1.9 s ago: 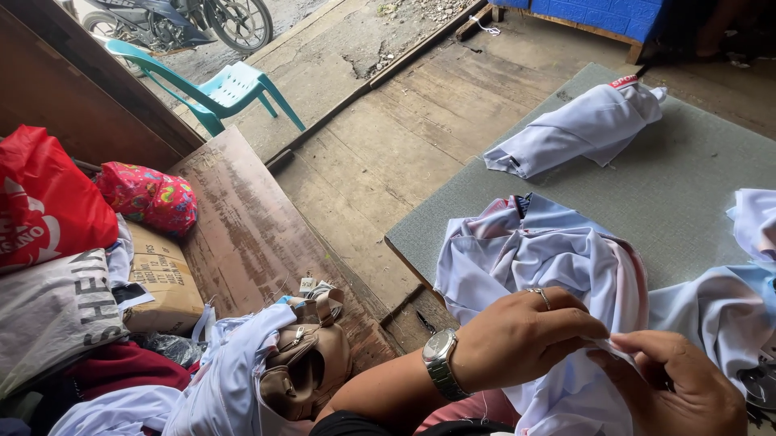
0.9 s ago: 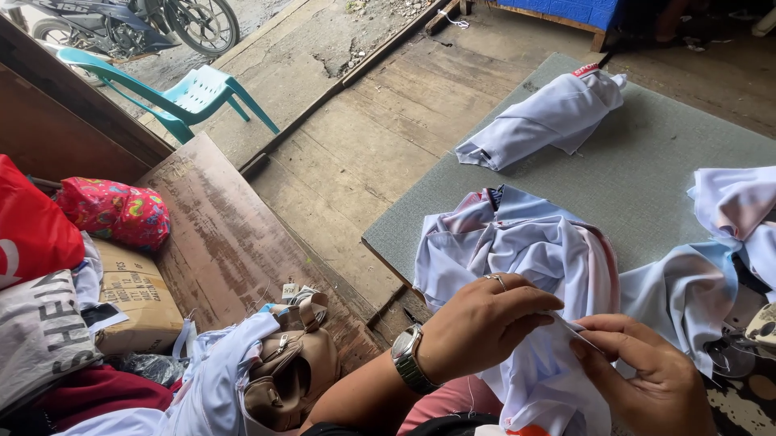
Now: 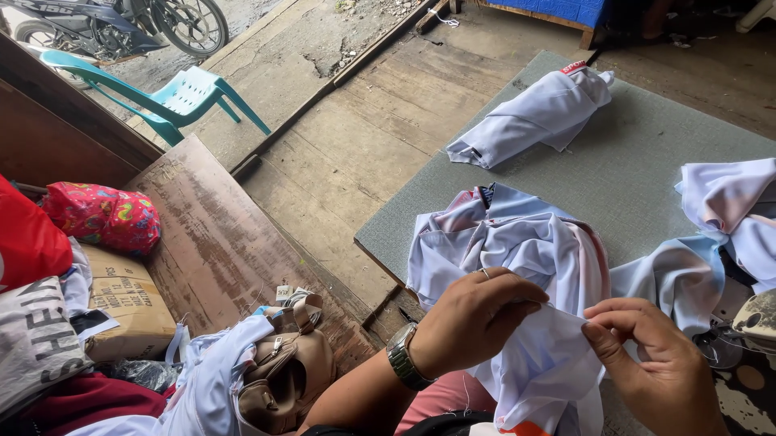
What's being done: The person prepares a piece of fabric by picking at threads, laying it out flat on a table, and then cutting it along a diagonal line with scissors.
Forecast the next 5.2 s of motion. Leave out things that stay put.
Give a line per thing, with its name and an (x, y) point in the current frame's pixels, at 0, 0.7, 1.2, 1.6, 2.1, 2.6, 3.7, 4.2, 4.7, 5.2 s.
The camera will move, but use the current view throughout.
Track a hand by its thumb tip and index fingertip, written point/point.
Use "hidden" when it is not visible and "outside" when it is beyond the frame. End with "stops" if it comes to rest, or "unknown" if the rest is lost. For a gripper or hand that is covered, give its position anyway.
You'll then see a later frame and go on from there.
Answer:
left hand: (533, 303)/(543, 300) (552, 333)/(560, 322) (549, 326)/(559, 323) (538, 314)/(558, 315) (532, 308)/(553, 308) (525, 304)/(525, 312) (534, 330)/(536, 317) (522, 302)/(533, 286) (532, 310)/(535, 293) (536, 329)/(538, 325)
right hand: (592, 332)/(588, 331) (557, 352)/(558, 315) (568, 344)/(566, 318) (573, 341)/(566, 315) (587, 338)/(583, 329) (583, 338)/(594, 330) (557, 332)/(555, 320) (562, 355)/(550, 351) (566, 335)/(571, 311) (584, 339)/(581, 315)

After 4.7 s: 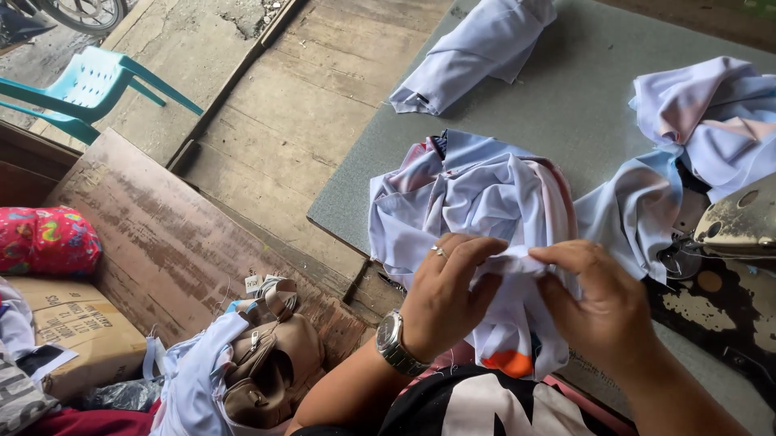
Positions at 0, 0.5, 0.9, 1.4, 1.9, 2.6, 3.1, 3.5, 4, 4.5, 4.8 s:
small black thread snips: hidden hidden hidden hidden hidden hidden hidden (658, 329) (554, 301) (624, 277) (606, 298)
left hand: (498, 262)/(499, 245) (505, 281)/(507, 275) (492, 279)/(499, 277) (508, 288)/(505, 265) (502, 283)/(497, 246) (522, 303)/(525, 286) (517, 302)/(519, 276) (533, 302)/(528, 279) (530, 303)/(528, 280) stops
right hand: (535, 280)/(537, 256) (553, 281)/(548, 257) (548, 287)/(555, 274) (533, 289)/(544, 283) (539, 287)/(548, 279) (546, 274)/(553, 273) (641, 332)/(665, 298) (650, 346)/(660, 323) (546, 320)/(555, 306) (625, 292)/(635, 282) (592, 320)/(589, 279)

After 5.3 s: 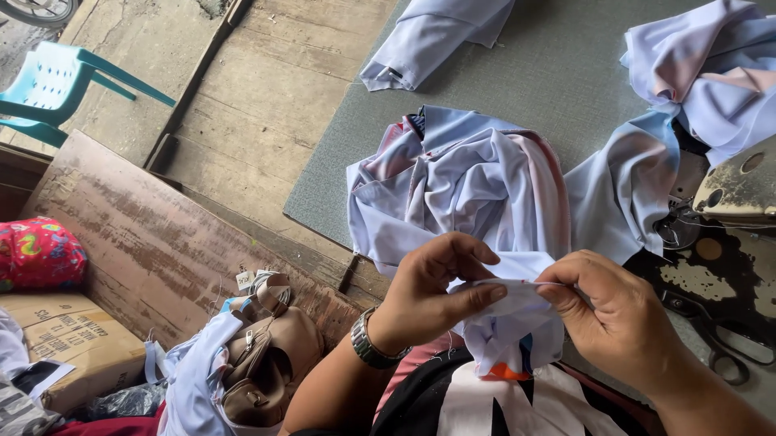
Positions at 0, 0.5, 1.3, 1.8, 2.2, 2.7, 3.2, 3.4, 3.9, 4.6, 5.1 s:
left hand: (500, 294)/(492, 264) (538, 330)/(506, 285) (511, 288)/(507, 289) (515, 281)/(518, 281) (523, 279)/(521, 273) (522, 282)/(519, 279) (523, 282)/(525, 281) (525, 283)/(522, 277) (522, 276)/(524, 272) (523, 280)/(522, 275) (523, 281)/(522, 280)
right hand: (542, 291)/(542, 288) (531, 294)/(539, 295) (540, 279)/(538, 282) (575, 275)/(588, 250) (639, 294)/(645, 268) (557, 287)/(570, 284) (559, 283)/(570, 278) (564, 273)/(569, 278) (555, 276)/(572, 280) (553, 284)/(567, 274) (558, 273)/(565, 280)

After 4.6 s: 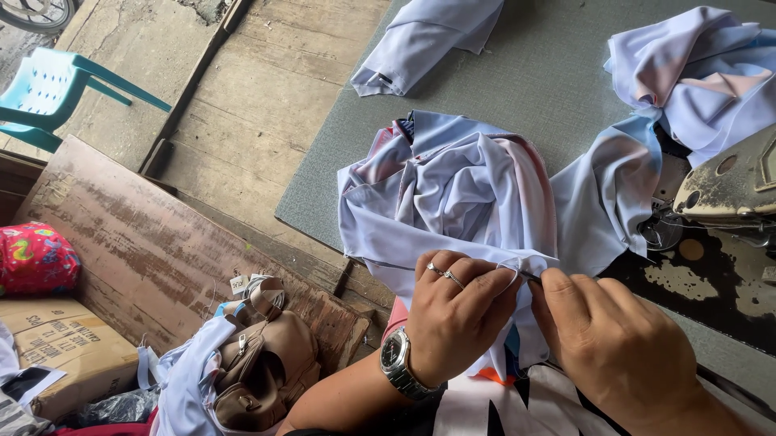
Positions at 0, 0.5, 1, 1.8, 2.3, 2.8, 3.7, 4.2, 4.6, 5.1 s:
small black thread snips: (532, 277) (526, 275) (565, 277) (528, 280) (527, 280) (533, 284) (554, 291) (552, 293) (540, 290) (526, 287)
left hand: (513, 281)/(511, 277) (513, 282)/(511, 281) (511, 288)/(507, 282) (506, 285)/(504, 275) (508, 284)/(505, 278) (513, 287)/(517, 283) (508, 292)/(508, 286) (512, 299)/(504, 282) (506, 285)/(502, 277) (507, 288)/(500, 279)
right hand: (543, 285)/(557, 276) (548, 275)/(555, 281) (536, 282)/(534, 274) (533, 288)/(546, 281) (534, 285)/(544, 278) (546, 294)/(553, 286) (538, 299)/(532, 264) (531, 298)/(528, 288) (563, 289)/(548, 271) (536, 293)/(547, 293)

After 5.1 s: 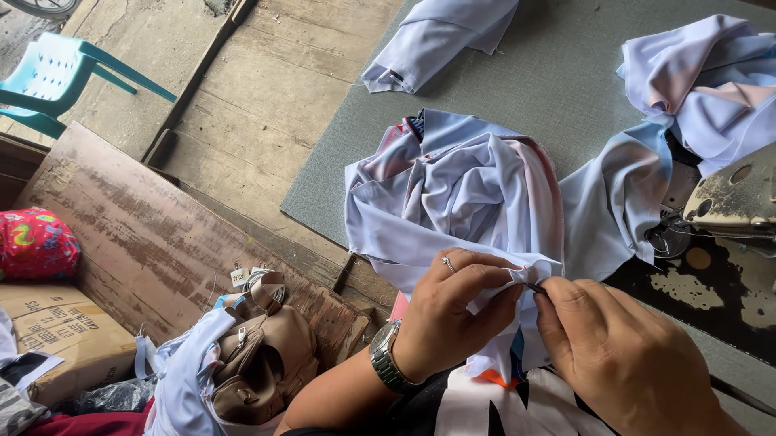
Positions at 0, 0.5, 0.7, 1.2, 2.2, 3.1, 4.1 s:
small black thread snips: (535, 288) (534, 284) (533, 281) (564, 276) (532, 279) hidden (582, 256)
left hand: (516, 289)/(510, 279) (523, 290)/(517, 283) (524, 288)/(521, 279) (517, 285)/(514, 274) (503, 281)/(504, 270) (511, 290)/(514, 282) (504, 290)/(494, 283)
right hand: (545, 295)/(556, 296) (560, 286)/(558, 283) (547, 284)/(559, 285) (542, 282)/(537, 261) (537, 287)/(550, 281) (530, 288)/(551, 279) (566, 271)/(563, 244)

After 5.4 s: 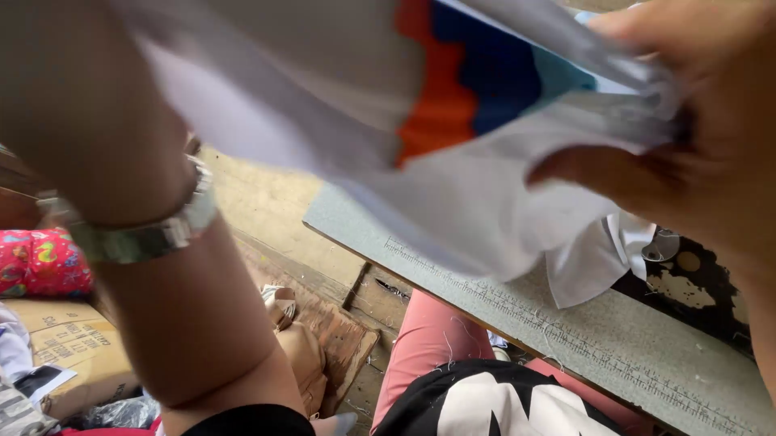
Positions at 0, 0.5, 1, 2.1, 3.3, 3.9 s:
white jersey with orange and blue print: (418, 127) (412, 155) (471, 263) (465, 234) (486, 233) (486, 233)
folded stack of white garments: (588, 18) (588, 18) (588, 18) (588, 18) outside outside
left hand: outside outside (407, 91)/(419, 79) (490, 136)/(460, 140) (538, 43)/(555, 100) outside
right hand: (560, 114)/(608, 88) (604, 148)/(598, 174) (524, 222)/(539, 233) (489, 257)/(499, 259) (606, 69)/(670, 17) (616, 55)/(617, 55)

